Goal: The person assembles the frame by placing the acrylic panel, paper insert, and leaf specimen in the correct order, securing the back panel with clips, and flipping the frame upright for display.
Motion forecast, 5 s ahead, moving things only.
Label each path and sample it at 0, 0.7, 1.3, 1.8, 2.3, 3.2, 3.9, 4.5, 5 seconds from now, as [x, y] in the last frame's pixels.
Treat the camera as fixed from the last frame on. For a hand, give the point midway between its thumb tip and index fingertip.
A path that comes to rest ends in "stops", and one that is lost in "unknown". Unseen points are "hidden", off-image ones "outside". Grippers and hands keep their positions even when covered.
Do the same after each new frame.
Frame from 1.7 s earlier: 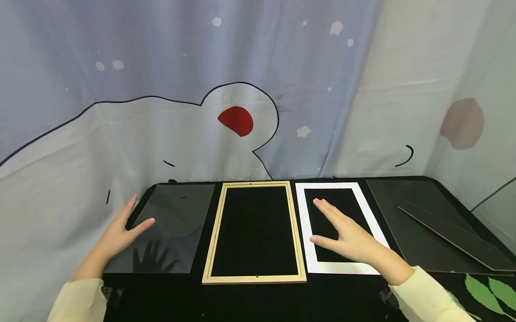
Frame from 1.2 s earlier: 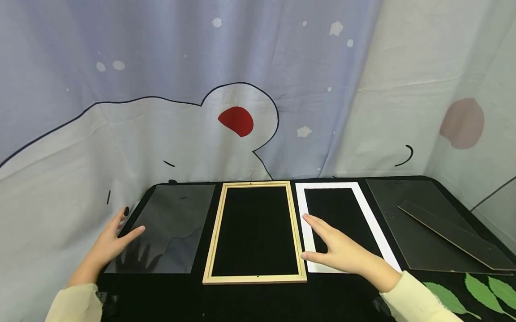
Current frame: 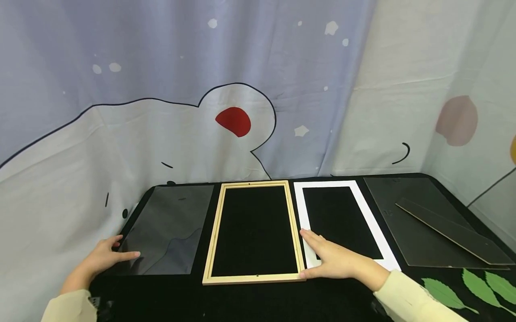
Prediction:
clear acrylic panel: [165, 226] [165, 226] [165, 227] [167, 224] [166, 223] [167, 215] [205, 218] [226, 223] [239, 225]
left hand: [130, 241] [132, 246] [128, 247] [125, 240] [123, 237] [125, 234] [161, 238] [182, 243] [196, 245]

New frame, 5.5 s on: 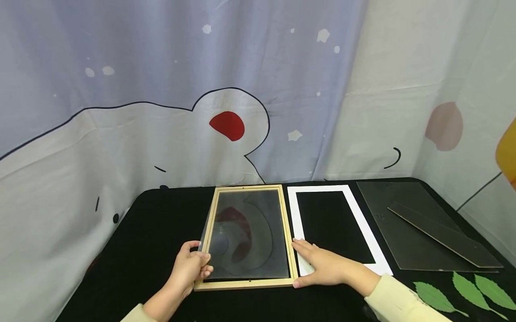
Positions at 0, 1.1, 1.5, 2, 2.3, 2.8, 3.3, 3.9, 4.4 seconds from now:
left hand: [203, 247] [208, 246] [209, 247] [210, 247] [210, 246] [213, 248] [213, 258] stops

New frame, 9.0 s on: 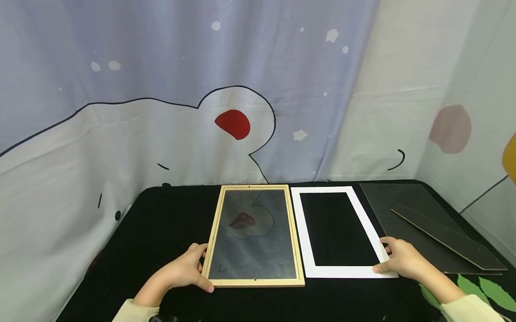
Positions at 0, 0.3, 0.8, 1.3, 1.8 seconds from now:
right hand: [372, 252] [374, 252] [377, 249] [377, 247] [379, 241]

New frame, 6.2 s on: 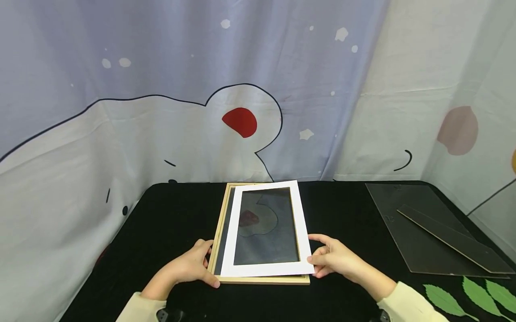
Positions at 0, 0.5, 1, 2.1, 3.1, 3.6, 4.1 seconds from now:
right hand: [304, 246] [298, 245] [295, 248] stops

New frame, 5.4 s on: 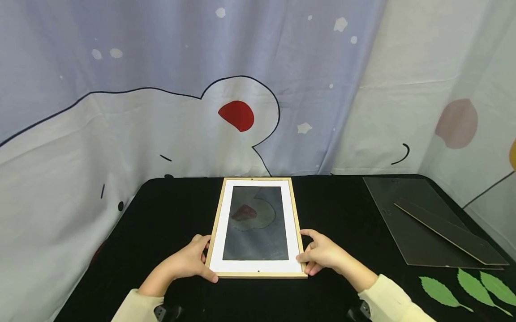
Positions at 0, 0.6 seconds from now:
right hand: [295, 244] [316, 237]

